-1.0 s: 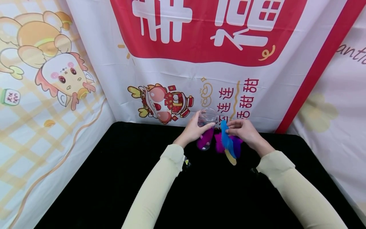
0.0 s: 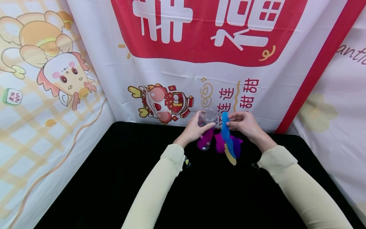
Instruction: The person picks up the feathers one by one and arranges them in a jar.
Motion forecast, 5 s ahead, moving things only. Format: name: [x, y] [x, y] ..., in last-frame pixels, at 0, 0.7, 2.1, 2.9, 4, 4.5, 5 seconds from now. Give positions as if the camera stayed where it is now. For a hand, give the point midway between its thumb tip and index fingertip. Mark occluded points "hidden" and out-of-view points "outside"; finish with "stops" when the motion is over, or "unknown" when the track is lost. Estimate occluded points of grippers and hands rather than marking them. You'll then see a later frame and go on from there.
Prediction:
light blue feather: [225, 126] [225, 118] [225, 99] [219, 103] [211, 112] [206, 132] [206, 132]
right hand: [223, 121] [224, 114] [224, 96] [220, 98] [212, 108] stops

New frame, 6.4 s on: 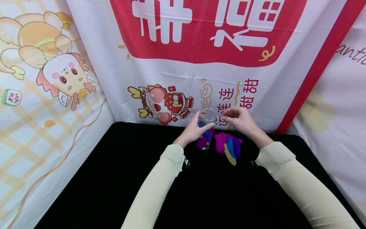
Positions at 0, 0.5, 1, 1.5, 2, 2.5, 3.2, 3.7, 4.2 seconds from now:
right hand: [219, 116] [224, 121] [226, 125] [230, 130] [233, 134] [234, 137] [233, 140] stops

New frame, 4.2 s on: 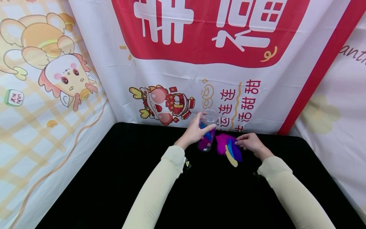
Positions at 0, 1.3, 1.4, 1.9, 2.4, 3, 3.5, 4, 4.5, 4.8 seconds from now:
dark purple feather: [237, 149] [233, 142] [233, 141] [231, 136] [231, 129] [229, 120] [225, 111] [220, 103] [216, 102] [213, 102]
right hand: [232, 141] [232, 135] [232, 134] [231, 128] [232, 121] [230, 113] [226, 104] [222, 96] [218, 95] [216, 95]

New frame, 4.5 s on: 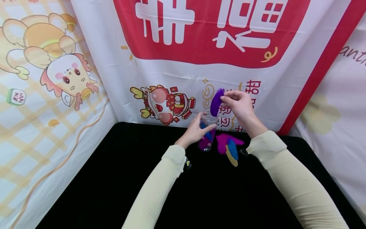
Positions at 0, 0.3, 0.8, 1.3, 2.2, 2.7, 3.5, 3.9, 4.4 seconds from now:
dark purple feather: [216, 102] [214, 102] [211, 112] [210, 116] [209, 136] stops
right hand: [218, 96] [217, 95] [213, 105] [210, 109] [210, 110] [214, 111] [221, 120] [226, 125] [229, 131]

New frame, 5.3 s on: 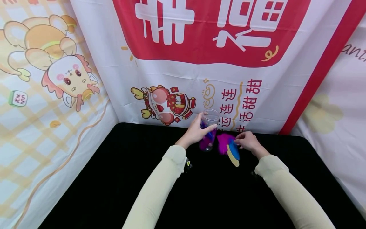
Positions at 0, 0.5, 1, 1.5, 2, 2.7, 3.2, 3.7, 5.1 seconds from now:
blue feather: [234, 150] [234, 150] [234, 150] [238, 153] [238, 152] [237, 148] [237, 147] [235, 144] [229, 119]
right hand: [231, 140] [230, 141] [231, 142] [233, 143] [233, 144] [234, 139] [236, 136] [234, 132] [231, 109]

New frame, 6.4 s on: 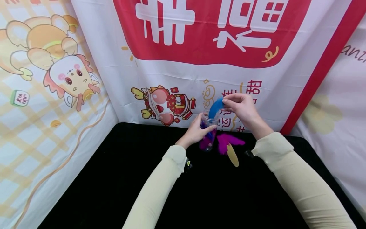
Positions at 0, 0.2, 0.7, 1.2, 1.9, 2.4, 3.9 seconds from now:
blue feather: [214, 109] [212, 115] [209, 122] [209, 128] [210, 135] stops
right hand: [219, 100] [216, 105] [210, 111] [209, 113] [212, 112] [217, 114] [229, 129]

